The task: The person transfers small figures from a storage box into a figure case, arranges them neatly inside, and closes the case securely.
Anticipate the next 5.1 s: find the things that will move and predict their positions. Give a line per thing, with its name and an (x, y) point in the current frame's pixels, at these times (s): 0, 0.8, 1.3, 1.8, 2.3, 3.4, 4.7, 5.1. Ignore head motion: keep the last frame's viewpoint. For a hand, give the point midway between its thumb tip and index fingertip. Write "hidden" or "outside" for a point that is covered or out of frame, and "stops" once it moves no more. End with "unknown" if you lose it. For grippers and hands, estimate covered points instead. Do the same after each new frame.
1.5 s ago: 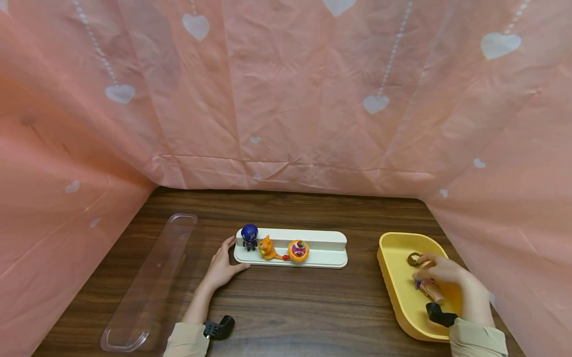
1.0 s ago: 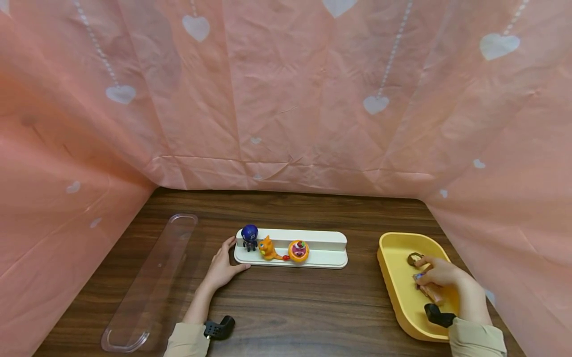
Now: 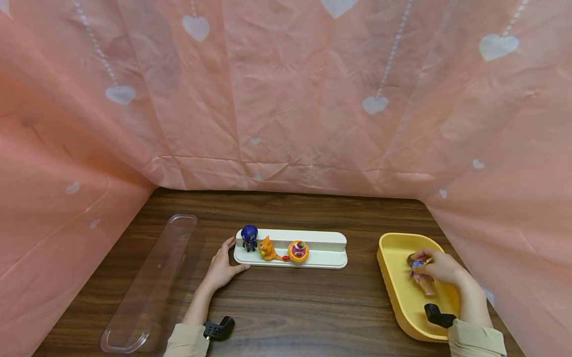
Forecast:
blue and pink ice-cream cone figure: (422, 276) (419, 261) (417, 247) (413, 241) (403, 232) (369, 230) (333, 241) (326, 245)
right hand: (417, 265) (417, 250) (417, 236) (417, 228) (407, 221) (373, 222) (335, 235) (329, 239)

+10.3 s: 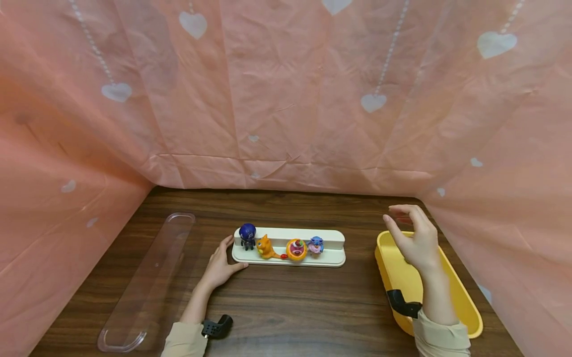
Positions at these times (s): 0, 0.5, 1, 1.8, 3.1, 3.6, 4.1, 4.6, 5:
right hand: (393, 215) (412, 211) (426, 212) (425, 226) (416, 243) (413, 249) (415, 251) (413, 250) (412, 243)

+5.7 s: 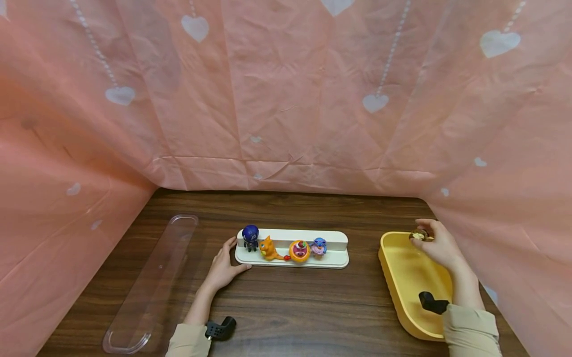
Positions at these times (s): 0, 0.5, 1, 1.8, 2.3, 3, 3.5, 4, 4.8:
small brown-haired figure in yellow: (418, 235) (416, 226) (411, 219) (392, 216) (385, 216) (368, 225) (354, 231) (346, 237) (342, 247)
right hand: (418, 229) (417, 222) (412, 217) (392, 215) (385, 215) (366, 224) (353, 231) (344, 236) (341, 248)

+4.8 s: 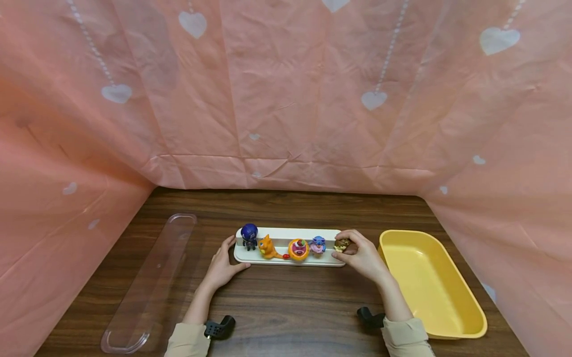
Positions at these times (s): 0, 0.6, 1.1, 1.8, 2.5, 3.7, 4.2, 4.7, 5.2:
clear plastic case lid: (154, 281) (154, 281) (154, 281) (154, 281) (154, 281) (154, 281) (161, 278) (168, 248) (185, 225)

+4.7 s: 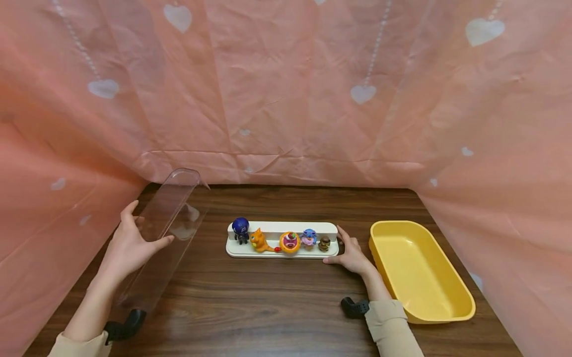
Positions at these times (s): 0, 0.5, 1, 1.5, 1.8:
clear plastic case lid: (159, 243) (175, 219) (204, 206) (227, 202) hidden
left hand: (160, 218) (181, 202) (208, 199) (230, 207) unknown

